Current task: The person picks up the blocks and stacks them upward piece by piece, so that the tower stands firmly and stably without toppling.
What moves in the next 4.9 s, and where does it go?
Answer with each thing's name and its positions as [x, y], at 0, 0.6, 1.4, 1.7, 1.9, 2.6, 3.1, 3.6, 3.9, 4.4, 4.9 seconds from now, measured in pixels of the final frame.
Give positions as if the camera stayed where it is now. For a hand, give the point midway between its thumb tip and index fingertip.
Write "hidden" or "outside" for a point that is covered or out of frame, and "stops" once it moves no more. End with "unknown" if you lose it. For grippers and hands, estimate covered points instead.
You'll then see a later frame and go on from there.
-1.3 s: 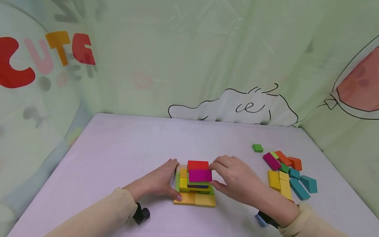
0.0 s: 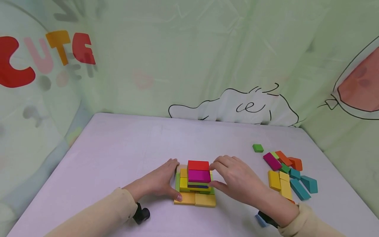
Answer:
magenta rectangular block: [272, 161] [271, 159] [248, 165] [238, 170] [237, 173] [235, 173] [227, 158] [201, 159] [199, 161] stops
right hand: [218, 178] [276, 159] [257, 169] [245, 172] [243, 173] [247, 175] [242, 164] [217, 165] [216, 165] stops

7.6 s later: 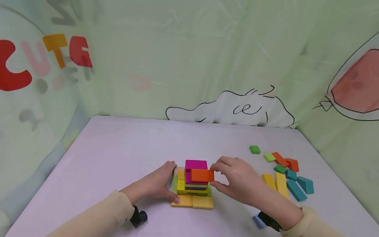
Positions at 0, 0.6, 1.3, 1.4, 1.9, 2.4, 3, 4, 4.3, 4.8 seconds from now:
yellow rectangular block: [269, 182] [269, 182] [269, 182] [269, 182] [269, 182] [269, 182] [268, 184] [243, 173] [221, 158] [200, 159]
right hand: [220, 179] [215, 178] [211, 170] [210, 168] [209, 170] [256, 162] [270, 186] [257, 178] [237, 164] [216, 163]

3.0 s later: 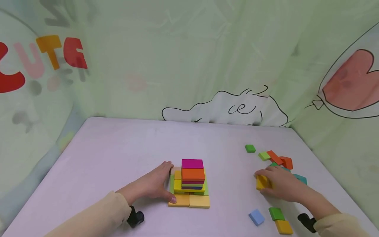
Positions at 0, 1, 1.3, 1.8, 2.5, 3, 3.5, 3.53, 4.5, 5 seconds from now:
yellow rectangular block: [263, 182] [239, 171] [217, 157] [196, 158] [193, 160] stops
pale yellow rectangular block: [273, 186] [273, 186] [273, 186] [273, 186] [273, 186] [273, 186] [273, 186] [273, 186] [257, 192] [257, 192]
right hand: [265, 184] [252, 176] [233, 162] [213, 162] [209, 164] [213, 159] [268, 162] [271, 164] [264, 195] [272, 197]

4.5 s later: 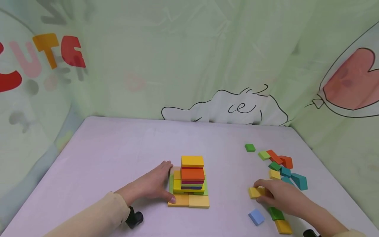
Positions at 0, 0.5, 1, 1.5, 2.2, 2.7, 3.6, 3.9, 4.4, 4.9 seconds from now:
pale yellow rectangular block: [257, 192] [258, 192] [238, 172] [196, 170] stops
right hand: [264, 194] [272, 196] [255, 177] [215, 171] [212, 173] [208, 169] [201, 165] [205, 162] [211, 162] [222, 195]

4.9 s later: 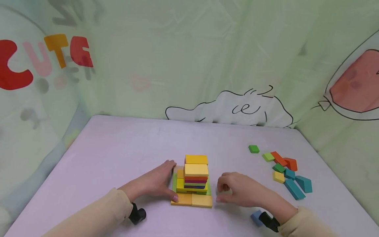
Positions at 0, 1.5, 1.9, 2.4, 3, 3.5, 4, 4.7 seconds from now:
left hand: [188, 179] [199, 172] [200, 171] [197, 165] [198, 168] [200, 166] [204, 166] [204, 167]
right hand: [225, 195] [214, 171] [213, 172] [213, 165] [207, 165] [206, 166] [206, 166] [255, 140]

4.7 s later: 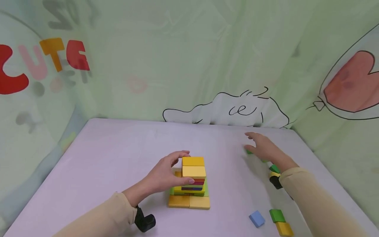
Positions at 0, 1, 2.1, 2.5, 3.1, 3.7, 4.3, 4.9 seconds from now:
green square block: [249, 151] [228, 147] [189, 158] stops
light green square block: [264, 157] [264, 157] [264, 157] [264, 157] [264, 157] [264, 157] [253, 163] [244, 162]
right hand: [251, 140] [238, 152] [201, 160] [200, 160] [201, 159] [269, 155] [265, 165] [254, 164]

